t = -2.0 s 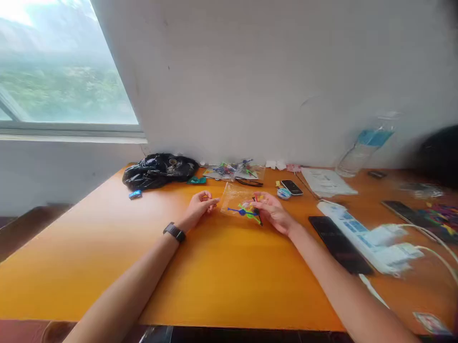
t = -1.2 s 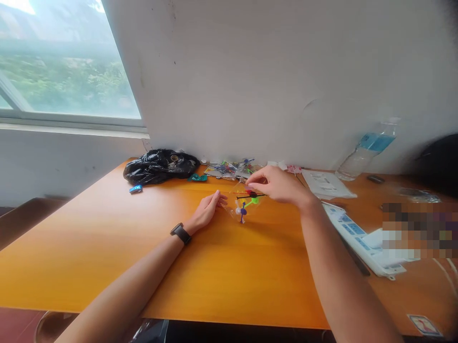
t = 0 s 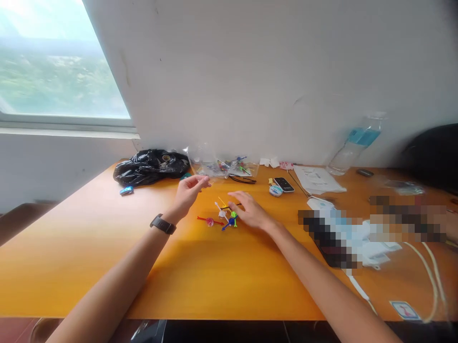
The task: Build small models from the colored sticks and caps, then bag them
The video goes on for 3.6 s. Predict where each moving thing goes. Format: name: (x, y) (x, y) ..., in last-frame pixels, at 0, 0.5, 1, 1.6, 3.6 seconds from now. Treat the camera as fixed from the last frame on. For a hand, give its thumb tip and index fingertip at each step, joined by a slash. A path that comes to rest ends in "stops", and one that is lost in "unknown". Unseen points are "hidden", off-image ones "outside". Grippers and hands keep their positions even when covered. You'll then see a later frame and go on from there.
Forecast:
red stick: (210, 221) (210, 221) (215, 217) (222, 212) (227, 215)
red cap: (210, 222) (210, 222) (214, 210) (220, 212) (194, 202)
white stick: (221, 211) (221, 211) (235, 207) hidden (233, 207)
white cap: (223, 213) (223, 213) (236, 209) hidden (235, 208)
blue stick: (229, 223) (237, 220) (240, 221) (246, 222) (246, 222)
left hand: (210, 178)/(210, 182) (194, 161)/(191, 157) (218, 208)/(219, 212) (223, 216)/(219, 215) unknown
right hand: (229, 203)/(227, 196) (233, 212)/(230, 212) (235, 208)/(232, 203) (219, 217)/(220, 217) unknown

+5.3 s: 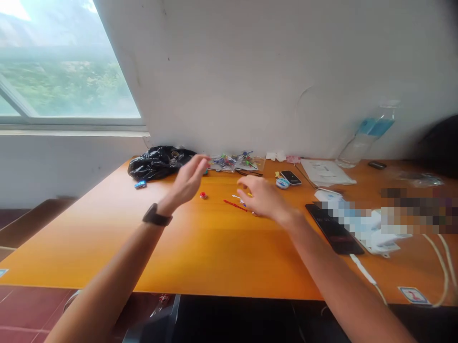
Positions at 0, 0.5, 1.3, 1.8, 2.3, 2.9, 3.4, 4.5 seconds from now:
white stick: (238, 198) (237, 183) (211, 186) (220, 186) (223, 196) stops
white cap: (242, 201) (241, 187) hidden hidden (200, 200) stops
black stick: (262, 195) (262, 195) (262, 195) (262, 195) (262, 195) (262, 195) (256, 188) (220, 193)
black cap: (262, 195) (262, 195) (262, 195) (262, 195) (262, 195) (262, 195) (261, 188) (202, 206)
left hand: (211, 171)/(213, 171) (202, 192)/(203, 192) (211, 197)/(209, 196) (209, 198)/(207, 197) (203, 203)/(203, 197) (206, 201)/(208, 201) (206, 200)/(208, 194) (205, 210)/(205, 204)
right hand: (240, 192)/(240, 192) (240, 185)/(240, 190) (210, 196)/(212, 193) (222, 197)/(219, 193) (227, 209)/(231, 202) (246, 193)/(240, 190) (264, 193)/(261, 189) (215, 199)/(217, 196)

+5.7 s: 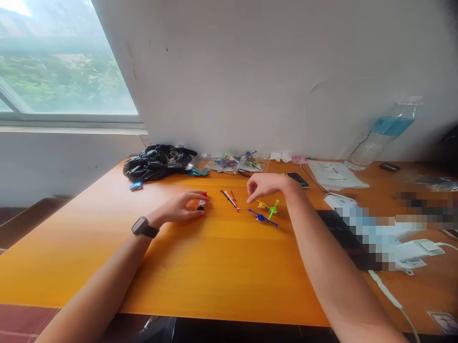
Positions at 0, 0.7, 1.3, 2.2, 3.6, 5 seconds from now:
blue stick: (263, 218) (246, 203) (219, 188) (224, 192) stops
blue cap: (260, 218) (242, 201) (211, 198) stops
yellow stick: (263, 206) (263, 206) (260, 202) (256, 198) (219, 199) (221, 181)
yellow cap: (261, 205) (261, 205) (260, 203) (258, 201) hidden (222, 185)
left hand: (204, 213)/(208, 201) (209, 201)/(210, 188) (213, 200)/(211, 199) (213, 200)/(217, 197) (205, 193)/(211, 187) (207, 203)/(211, 196)
right hand: (248, 205)/(252, 198) (242, 207)/(242, 202) (215, 191)/(217, 192) (260, 203)/(262, 198) (218, 194)/(216, 196) (221, 183)/(221, 182)

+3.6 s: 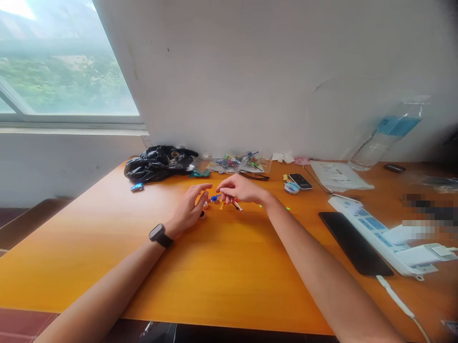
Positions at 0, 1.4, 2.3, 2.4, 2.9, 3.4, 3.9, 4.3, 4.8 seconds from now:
yellow stick: (222, 201) (224, 182) (212, 182) (212, 183) (225, 188) (224, 197) (223, 208) stops
yellow cap: hidden (224, 186) (210, 191) (210, 192) (211, 200) (215, 207) stops
green stick: (279, 207) (279, 207) (279, 207) (279, 207) (279, 207) (279, 207) (279, 207) (260, 196) (219, 189)
green cap: (276, 210) (276, 210) (276, 210) (276, 210) (276, 210) (276, 210) (276, 210) (257, 198) (215, 192)
left hand: (207, 194)/(213, 188) (209, 204)/(213, 198) (211, 196)/(210, 192) (212, 196)/(210, 192) (214, 202)/(213, 198) (215, 209)/(217, 204) (215, 208)/(221, 197) (215, 204)/(219, 191) (212, 198)/(211, 191)
right hand: (220, 195)/(218, 197) (224, 184)/(223, 183) (208, 192)/(210, 192) (210, 193)/(210, 192) (218, 194)/(217, 189) (225, 203)/(230, 194) (248, 209)/(247, 198) (252, 195)/(252, 195) (210, 185)/(212, 191)

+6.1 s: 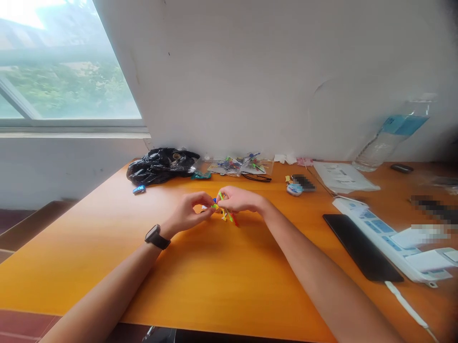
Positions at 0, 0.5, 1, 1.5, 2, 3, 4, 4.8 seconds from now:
blue stick: (227, 196) (227, 196) (221, 200) (224, 204) hidden hidden hidden (216, 202)
yellow stick: (224, 213) (224, 213) hidden hidden hidden hidden hidden (211, 191)
yellow cap: (216, 208) (216, 208) (216, 208) (216, 208) (211, 203) (203, 195) stops
green stick: (223, 203) (227, 219) (225, 219) (221, 212) (218, 203) hidden (209, 195) hidden
green cap: (215, 207) (213, 216) (213, 216) (213, 216) (209, 210) (202, 201) (201, 201) hidden
left hand: (217, 210)/(213, 211) (216, 219)/(215, 208) (218, 212)/(223, 195) (224, 187)/(220, 200) (218, 208)/(220, 196) (209, 201)/(209, 189) (209, 200)/(210, 187) (220, 210)/(218, 198)
right hand: (219, 208)/(223, 206) (222, 207)/(233, 202) (221, 211)/(221, 203) (227, 227)/(226, 203) (218, 216)/(218, 198) (208, 209)/(207, 195) (209, 207)/(211, 191) (222, 197)/(216, 194)

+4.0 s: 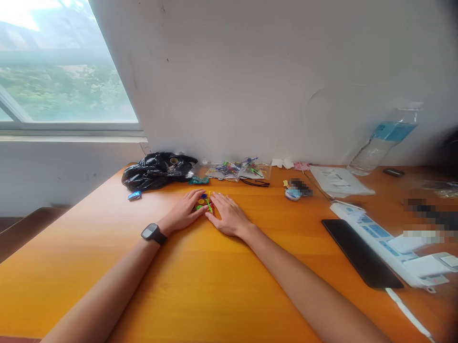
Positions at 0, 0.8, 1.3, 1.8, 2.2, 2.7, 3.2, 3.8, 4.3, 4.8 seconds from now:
green stick: (210, 205) hidden hidden (218, 214) (216, 213) (214, 210) (212, 207) (209, 213) hidden hidden
left hand: (207, 206)/(208, 193) (219, 216)/(217, 204) (222, 220)/(220, 216) (220, 217)/(218, 216) (215, 209)/(216, 205) (214, 212)/(217, 207) (211, 214)/(213, 199) (206, 208)/(201, 187) (212, 213)/(212, 189) (208, 203)/(211, 188)
right hand: (207, 213)/(209, 197) (220, 203)/(214, 199) (220, 205)/(210, 202) (224, 200)/(219, 197) (220, 207)/(211, 201) (214, 213)/(210, 199) (218, 203)/(217, 199) (210, 211)/(206, 202) (231, 186)/(227, 175) (238, 172)/(233, 173)

